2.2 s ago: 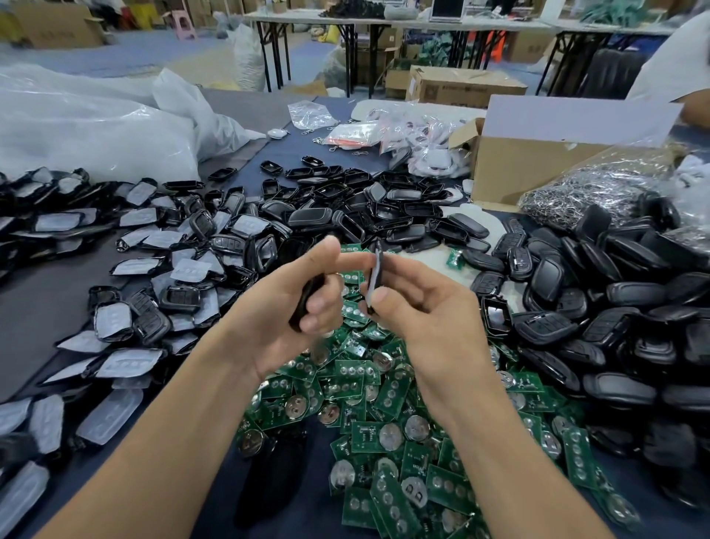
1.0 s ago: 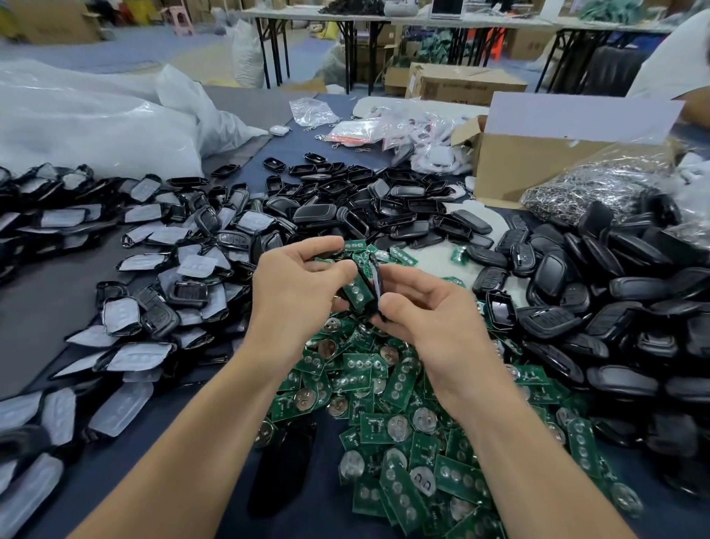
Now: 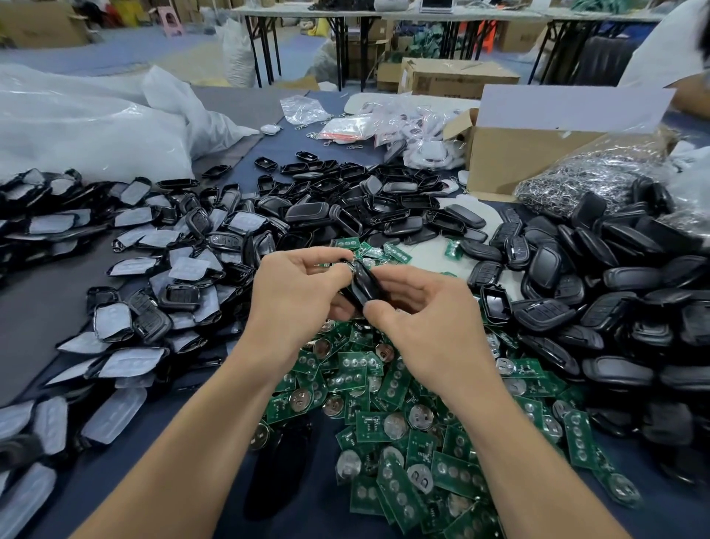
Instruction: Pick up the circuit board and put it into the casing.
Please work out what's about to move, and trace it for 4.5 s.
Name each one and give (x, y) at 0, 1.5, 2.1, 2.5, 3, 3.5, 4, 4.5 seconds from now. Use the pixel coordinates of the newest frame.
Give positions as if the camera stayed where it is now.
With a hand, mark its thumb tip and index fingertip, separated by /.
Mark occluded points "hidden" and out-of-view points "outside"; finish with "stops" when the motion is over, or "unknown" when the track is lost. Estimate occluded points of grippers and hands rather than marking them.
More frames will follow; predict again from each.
black casing half with circuit board: (353, 291) (329, 303) (339, 321) (342, 325) (341, 325) (343, 327) (341, 327) (326, 326)
black casing cover with grey button pad: (367, 286) (399, 278) (384, 286) (383, 288) (389, 282) (384, 289) (381, 290) (374, 299)
left hand: (343, 270)/(355, 256) (323, 292)/(349, 277) (367, 276)/(361, 277) (370, 272)/(371, 290) (361, 279)/(360, 307) (362, 281)/(364, 304) (361, 271)/(371, 289) (366, 269)/(382, 276)
right hand: (366, 307)/(360, 274) (403, 281)/(392, 274) (390, 296)/(396, 285) (391, 292)/(392, 285) (398, 288)/(402, 279) (392, 293)/(393, 287) (385, 294)/(388, 290) (382, 306)/(354, 291)

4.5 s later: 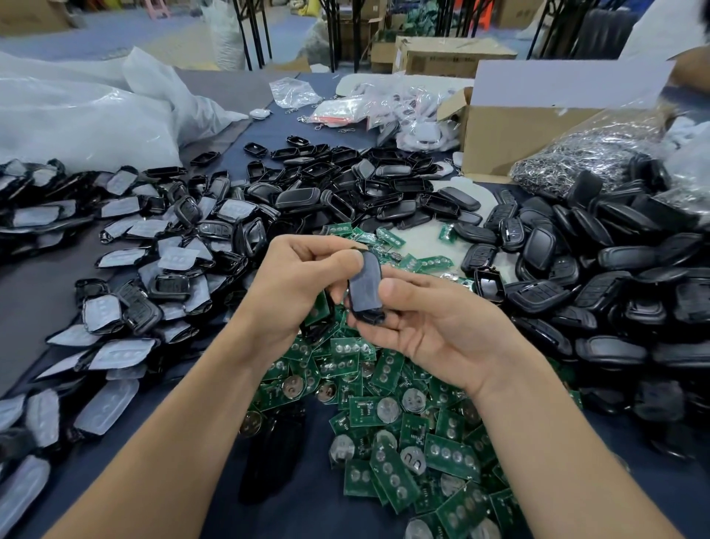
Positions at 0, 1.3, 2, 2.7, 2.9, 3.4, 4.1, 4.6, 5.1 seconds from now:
black casing half with circuit board: (317, 312) (349, 279) (356, 270) (372, 272) (372, 270) (370, 267) (369, 268) (367, 265) (373, 275)
black casing cover with grey button pad: (365, 284) (373, 258) (369, 267) (380, 269) (379, 269) (378, 266) (376, 266) (374, 264) (377, 271)
left hand: (356, 254)/(373, 260) (355, 260)/(366, 233) (361, 257)/(356, 239) (371, 288)/(374, 239) (371, 288)/(373, 241) (373, 286)/(370, 239) (372, 292)/(368, 243) (374, 284)/(371, 237) (358, 262)/(366, 243)
right hand: (373, 291)/(345, 276) (358, 283)/(369, 256) (355, 286)/(369, 259) (370, 293)/(377, 263) (369, 294)/(375, 258) (367, 292)/(369, 252) (369, 300)/(375, 256) (365, 295)/(373, 253) (365, 287)/(366, 253)

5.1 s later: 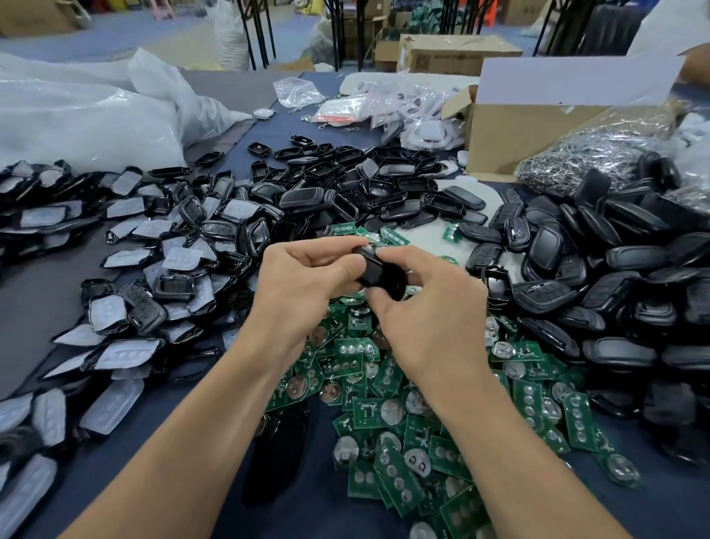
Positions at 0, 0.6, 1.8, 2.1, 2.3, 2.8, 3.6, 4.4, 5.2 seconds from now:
black casing half with circuit board: (377, 276) (375, 285) (384, 265) (370, 267) (369, 256) (359, 269) (363, 249) (373, 269) (372, 270)
black casing cover with grey button pad: (380, 271) (376, 279) (384, 261) (374, 265) (374, 253) (363, 267) (367, 246) (379, 267) (376, 269)
left hand: (362, 262)/(370, 243) (359, 263)/(370, 250) (376, 268)/(380, 247) (373, 271)/(376, 247) (371, 244)/(379, 229) (349, 230)/(379, 252) (372, 247)/(390, 226) (370, 282)/(374, 239) (380, 293)/(373, 247)
right hand: (369, 288)/(370, 253) (389, 270)/(379, 258) (386, 272)/(384, 248) (381, 273)/(372, 247) (381, 262)/(371, 245) (363, 276)/(352, 267) (362, 273)/(354, 270) (376, 293)/(371, 262) (373, 302)/(371, 272)

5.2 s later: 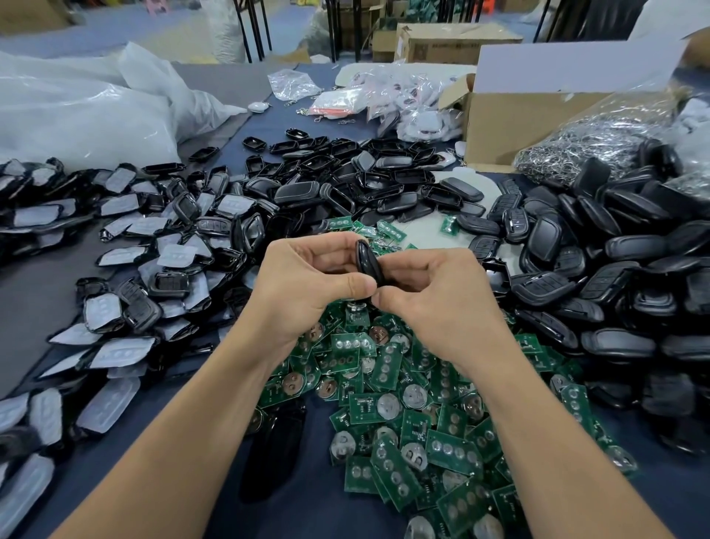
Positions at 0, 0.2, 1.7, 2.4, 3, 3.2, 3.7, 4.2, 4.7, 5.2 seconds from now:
black casing half with circuit board: (367, 264) (368, 263) (366, 279) (373, 278) (371, 268) (373, 254) (357, 264) (400, 248) hidden hidden
black casing cover with grey button pad: (372, 263) (372, 262) (371, 277) (373, 273) (373, 264) (376, 252) (364, 262) (404, 248) hidden hidden
left hand: (376, 288)/(369, 242) (377, 285)/(373, 240) (363, 247)/(365, 247) (360, 250)/(369, 242) (369, 255)/(376, 241) (374, 239)/(391, 243) (341, 219)/(386, 251) (380, 271)/(396, 226) (327, 228)/(334, 218) (305, 247)/(319, 230)
right hand: (369, 297)/(367, 267) (368, 294)/(368, 263) (361, 297)/(358, 248) (380, 268)/(379, 258) (375, 272)/(375, 264) (381, 258)/(386, 250) (363, 273)/(358, 269) (397, 261)/(376, 262) (516, 191)/(460, 194) (415, 218)/(390, 186)

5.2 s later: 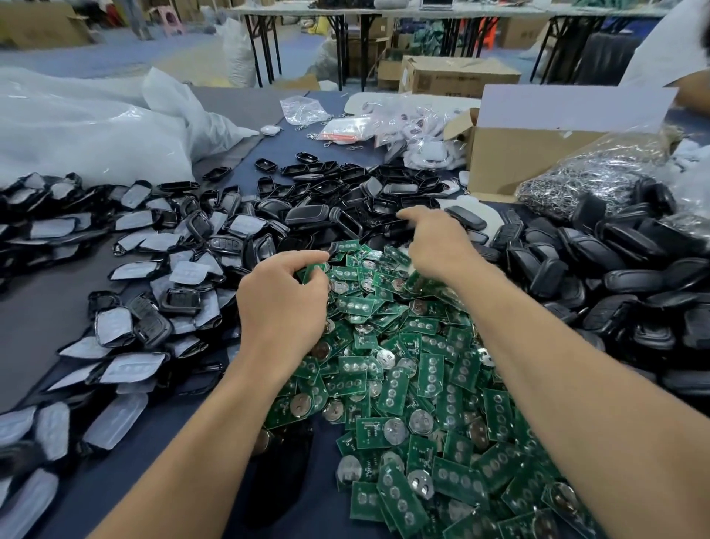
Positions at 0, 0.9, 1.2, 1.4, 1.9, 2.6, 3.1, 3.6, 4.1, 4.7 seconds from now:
black casing half: hidden (330, 260) (333, 264) (348, 280) (365, 277) (366, 278) (356, 263) (355, 271) (369, 268) (371, 279)
green circuit board: hidden (431, 285) (423, 294) (405, 272) (383, 285) (416, 274) (417, 266) (384, 273) (382, 282) (379, 288)
left hand: (315, 268)/(330, 252) (312, 231)/(340, 243) (315, 231)/(344, 245) (340, 250)/(351, 246) (372, 297)/(372, 258) (355, 286)/(358, 254) (349, 277)/(346, 264) (356, 281)/(366, 264) (357, 284)/(378, 272) (369, 289)/(373, 280)
right hand: (422, 243)/(398, 212) (419, 287)/(413, 250) (393, 298)/(400, 290) (396, 281)/(400, 281) (391, 281)/(397, 285) (410, 278)/(403, 266) (415, 268)/(394, 263) (392, 277)/(389, 264) (389, 275)/(401, 280) (389, 282)/(401, 290)

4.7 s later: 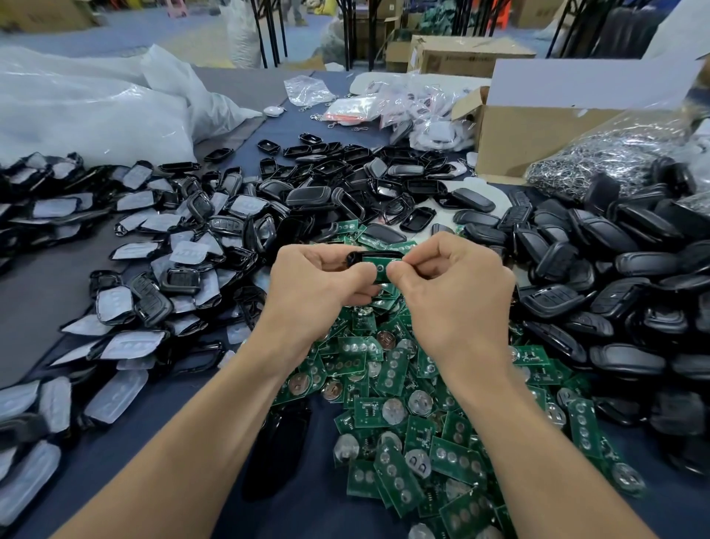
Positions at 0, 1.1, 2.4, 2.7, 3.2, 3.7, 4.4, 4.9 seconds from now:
black casing half: (372, 259) (359, 247) (235, 201) (325, 228) (342, 243) (341, 246) (331, 246) (327, 246)
green circuit board: (379, 268) (365, 250) (234, 197) (326, 227) (343, 239) (344, 247) (333, 246) (329, 246)
black casing cover with grey button pad: hidden hidden (302, 246) (375, 262) (375, 265) (363, 277) (367, 268) (367, 268)
left hand: (369, 269)/(374, 260) (362, 253)/(370, 231) (239, 212)/(241, 206) (328, 238)/(327, 233) (348, 254)/(370, 245) (347, 257)/(350, 276) (360, 251)/(350, 271) (361, 247)/(352, 268)
right hand: (390, 261)/(401, 269) (384, 271)/(374, 251) (295, 265)/(284, 237) (362, 285)/(366, 254) (363, 288)/(365, 253) (357, 303)/(356, 260) (366, 276)/(364, 264) (372, 277)/(367, 274)

